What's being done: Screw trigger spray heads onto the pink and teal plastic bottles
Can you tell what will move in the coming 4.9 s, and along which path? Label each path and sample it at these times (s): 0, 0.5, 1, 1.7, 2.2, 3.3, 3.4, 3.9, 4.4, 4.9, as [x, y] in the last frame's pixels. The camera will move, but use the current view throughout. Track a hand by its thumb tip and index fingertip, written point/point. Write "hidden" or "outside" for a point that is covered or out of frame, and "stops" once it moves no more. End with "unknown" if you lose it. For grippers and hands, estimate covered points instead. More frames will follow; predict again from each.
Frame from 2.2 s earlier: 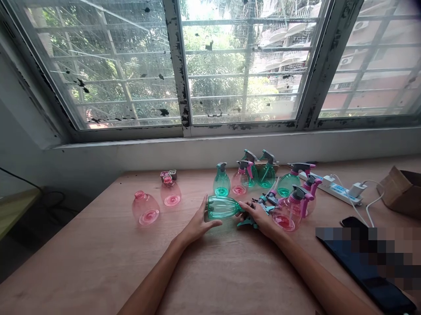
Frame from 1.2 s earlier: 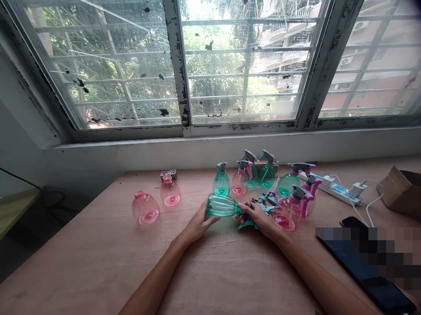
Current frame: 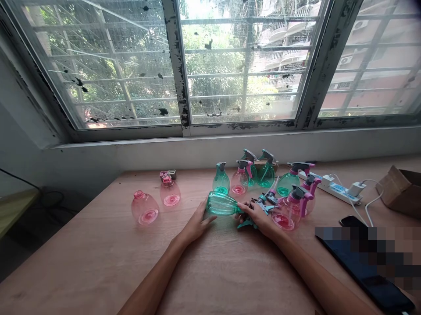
teal spray bottle with trigger head: [224, 205] [224, 204] [224, 204] [226, 208] [227, 210] [215, 194] stops
pink and grey trigger spray head: [271, 198] [271, 198] [271, 198] [271, 198] [271, 198] [271, 198] [271, 198] [271, 198] [271, 198] [259, 196]
teal and grey trigger spray head: [262, 203] [262, 203] [262, 203] [262, 203] hidden hidden hidden hidden [259, 198] [249, 212]
left hand: [218, 216]/[216, 196] [218, 215]/[216, 197] [218, 214]/[216, 196] [220, 221]/[214, 196] [222, 226]/[213, 197] [212, 208]/[201, 190] [210, 206]/[201, 190] [206, 204]/[204, 199] stops
right hand: [238, 204]/[239, 211] [239, 204]/[239, 211] [239, 204]/[239, 210] [244, 198]/[240, 210] [252, 194]/[241, 205] [241, 208]/[249, 196] [240, 209]/[249, 198] [242, 205]/[251, 195] [244, 203]/[251, 195] [260, 204]/[250, 197]

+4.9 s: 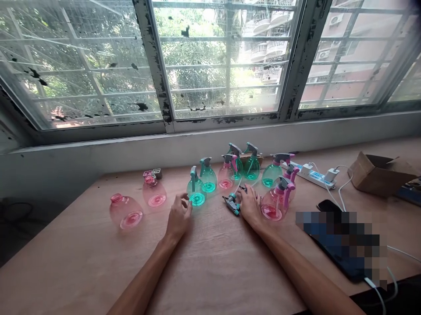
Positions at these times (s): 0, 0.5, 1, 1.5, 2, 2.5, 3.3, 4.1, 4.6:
pink plastic bottle: [126, 213] [126, 213] [131, 201] [159, 193] [204, 208] [201, 205] [196, 202] stops
pink and grey trigger spray head: [245, 190] [239, 192] [233, 189] [222, 219] [222, 226] [221, 222] [222, 219] [244, 192] [242, 192]
left hand: [191, 202]/[189, 197] [171, 195]/[157, 184] [147, 197]/[113, 196] [174, 197]/[146, 184] [205, 216]/[196, 195] [203, 211]/[196, 191] [202, 212]/[193, 189] [195, 208]/[189, 188] [200, 211]/[191, 189]
right hand: [246, 197]/[237, 191] [242, 198]/[236, 187] [232, 194]/[227, 184] [229, 198]/[224, 187] [214, 241]/[210, 223] [214, 237]/[209, 216] [214, 228]/[214, 213] [236, 189]/[244, 182] [230, 193]/[241, 183]

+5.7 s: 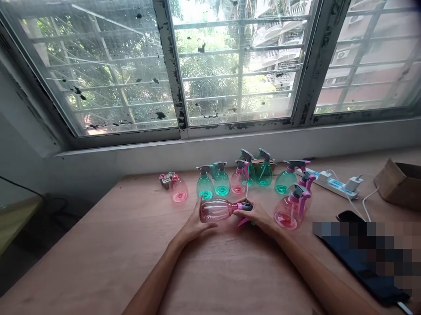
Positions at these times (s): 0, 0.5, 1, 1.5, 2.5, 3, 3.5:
left hand: [219, 226]/[204, 192] [217, 222]/[208, 196] [218, 224]/[205, 193] [214, 217]/[204, 193] [217, 219]/[205, 192] stops

